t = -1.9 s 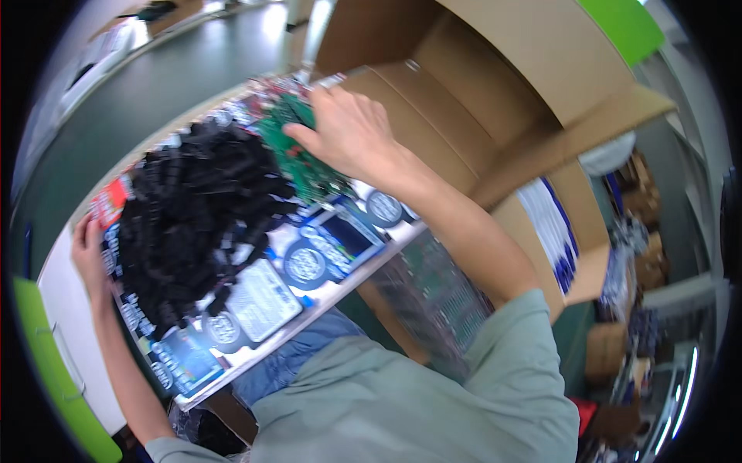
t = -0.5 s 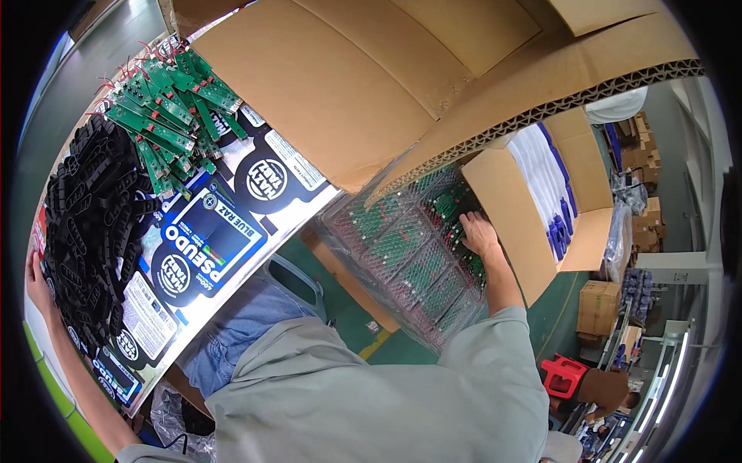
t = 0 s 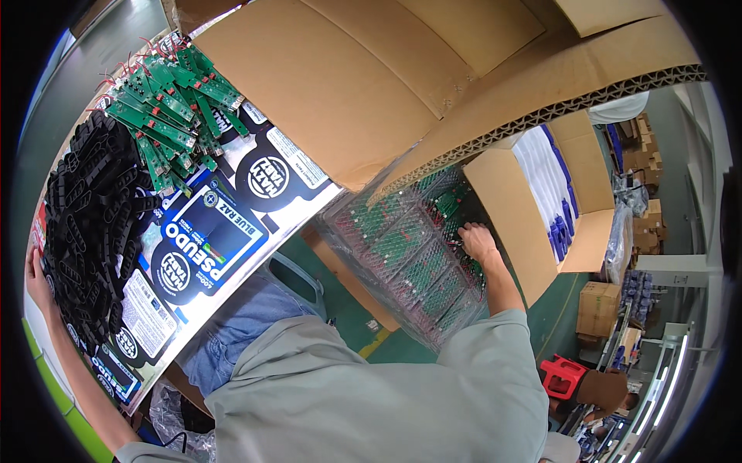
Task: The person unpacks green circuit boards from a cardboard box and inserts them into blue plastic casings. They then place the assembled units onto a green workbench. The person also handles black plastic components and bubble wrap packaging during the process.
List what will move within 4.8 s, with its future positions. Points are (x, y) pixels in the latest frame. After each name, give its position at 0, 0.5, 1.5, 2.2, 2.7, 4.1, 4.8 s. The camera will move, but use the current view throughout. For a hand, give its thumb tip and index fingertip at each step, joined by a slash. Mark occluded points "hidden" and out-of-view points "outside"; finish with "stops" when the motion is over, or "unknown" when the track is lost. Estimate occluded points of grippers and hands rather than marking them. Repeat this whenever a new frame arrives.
bunch of green circuit boards: (454, 227) (451, 204) (436, 206) (438, 206) (457, 238) (187, 63) hidden
right hand: (466, 240)/(464, 236) (459, 212)/(459, 207) (445, 217)/(440, 196) (443, 212)/(443, 192) (440, 237)/(447, 218) (130, 72)/(179, 25) (453, 271)/(458, 270)

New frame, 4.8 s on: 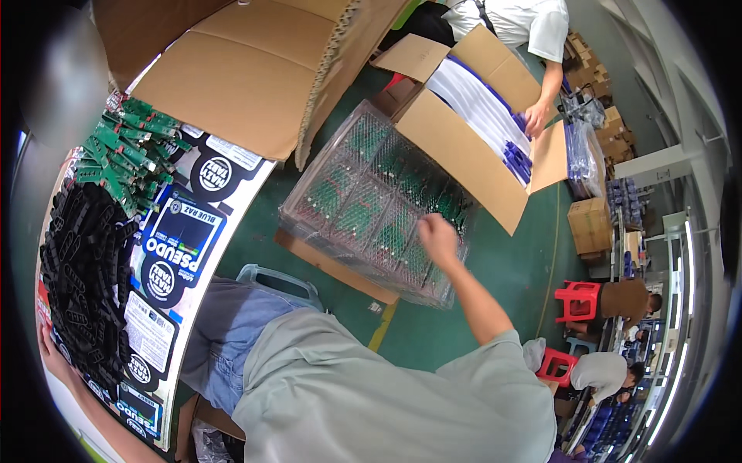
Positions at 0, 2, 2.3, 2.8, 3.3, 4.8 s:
bunch of green circuit boards: (457, 216) (445, 195) (447, 197) (443, 202) (448, 205) (199, 313)
right hand: (422, 223)/(426, 221) (441, 198)/(450, 202) (432, 197)/(448, 199) (428, 202)/(441, 204) (439, 204)/(445, 204) (203, 362)/(182, 321)

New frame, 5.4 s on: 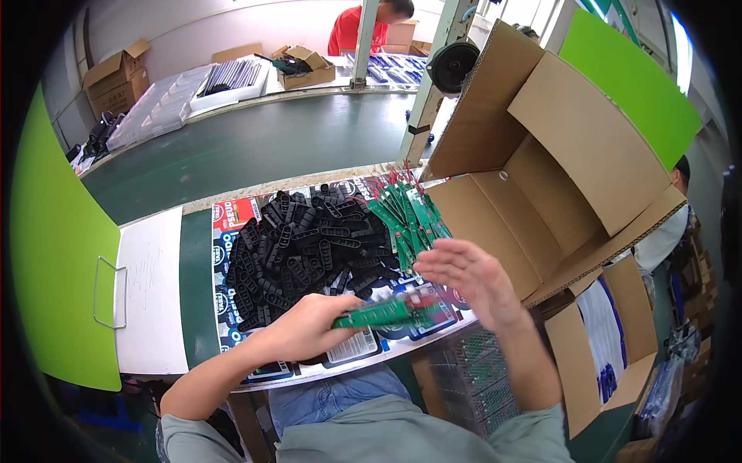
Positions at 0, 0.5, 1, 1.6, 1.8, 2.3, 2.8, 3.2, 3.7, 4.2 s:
bunch of green circuit boards: (380, 314) (414, 251) (443, 191) (425, 213) (430, 216) stops
clear plastic tray: (470, 376) (470, 376) (470, 376) (470, 376) (470, 376) (470, 376) (494, 376) stops
left hand: (357, 334)/(363, 317) (414, 298)/(413, 298) (348, 275)/(357, 254) (256, 243)/(260, 227) (258, 243)/(262, 227) (277, 274)/(267, 230) (348, 372)/(370, 355) (404, 420)/(418, 413) (439, 389)/(441, 376) (489, 382)/(482, 374)
right hand: (477, 276)/(430, 245) (390, 263)/(401, 243) (432, 200)/(443, 177) (413, 207)/(429, 190) (430, 204)/(437, 195) (444, 213)/(454, 200) (461, 380)/(472, 373) (457, 398)/(464, 395) (484, 399)/(490, 394) (484, 406)/(490, 399)

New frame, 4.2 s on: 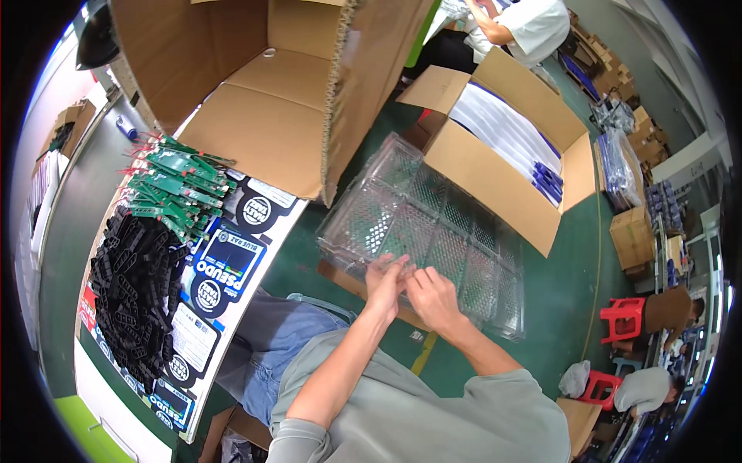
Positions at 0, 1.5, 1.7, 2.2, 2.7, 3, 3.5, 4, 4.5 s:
clear plastic tray: (427, 234) (371, 225) (353, 180) (313, 145) (316, 137) (315, 138) (301, 139) (306, 144) (284, 155)
left hand: (399, 261)/(390, 255) (218, 255)/(235, 252) (239, 259)/(241, 260) (300, 283)/(290, 264) (297, 283)/(289, 268) (292, 287)/(281, 276) (295, 294)/(281, 284) (297, 300)/(280, 288) (304, 312)/(283, 299)
right hand: (411, 290)/(412, 280) (415, 219)/(411, 216) (379, 172)/(379, 178) (302, 163)/(316, 166) (292, 154)/(305, 158) (289, 158)/(300, 163) (281, 158)/(284, 166) (287, 168)/(286, 176) (264, 191)/(260, 200)

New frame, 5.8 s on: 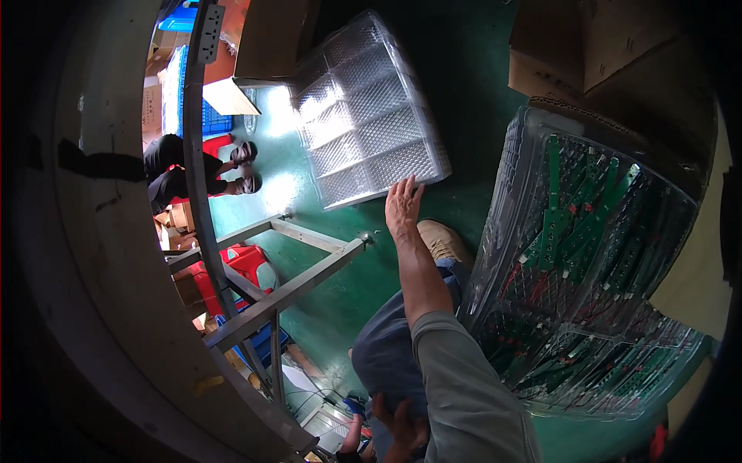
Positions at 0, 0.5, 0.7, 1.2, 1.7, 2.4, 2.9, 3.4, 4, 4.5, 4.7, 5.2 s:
blue plastic casing: hidden hidden hidden (214, 399) (214, 399) (216, 389) (216, 424) (226, 453) (234, 459) stops
left hand: (421, 416)/(406, 399) (424, 407)/(406, 390) (425, 405)/(405, 389) (427, 425)/(419, 409) outside (224, 388)/(218, 389) (224, 433)/(217, 419) (241, 462)/(231, 452) (244, 461)/(246, 457) outside/(237, 462) stops
right hand: (392, 197)/(398, 182) (338, 214)/(345, 208) (335, 265)/(341, 257) (412, 342)/(412, 329) outside outside/(256, 461) outside outside outside/(220, 456) (198, 454)/(191, 446) (215, 444)/(201, 431) (219, 435)/(210, 421)

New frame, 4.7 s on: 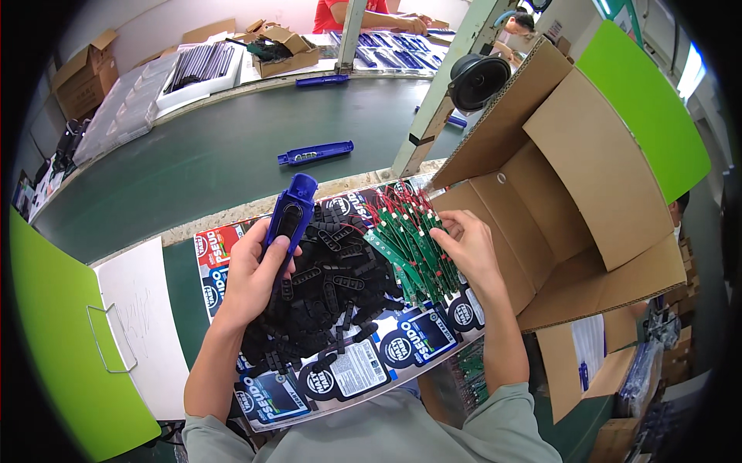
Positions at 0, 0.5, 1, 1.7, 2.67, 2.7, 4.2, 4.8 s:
blue plastic casing: (290, 222) (291, 226) (298, 228) (289, 243) (288, 260) (287, 260) (167, 167) (145, 187)
black plastic component: (290, 220) (296, 223) (301, 225) (315, 219) hidden hidden hidden hidden
green circuit board: hidden (438, 239) (453, 242) (253, 272) (254, 274) (255, 274) (166, 169) (146, 185)
left hand: (287, 239)/(294, 230) (291, 238)/(299, 233) (297, 241)/(303, 241) (299, 236)/(318, 217) (305, 242)/(328, 227) (305, 243)/(328, 227) (165, 181)/(163, 169) (216, 187)/(203, 165)
right hand: (436, 230)/(442, 217) (438, 233)/(441, 224) (453, 229)/(454, 222) (343, 228)/(348, 201) (332, 230)/(330, 210) (331, 230)/(330, 210) (336, 245)/(339, 231) (345, 242)/(340, 233)

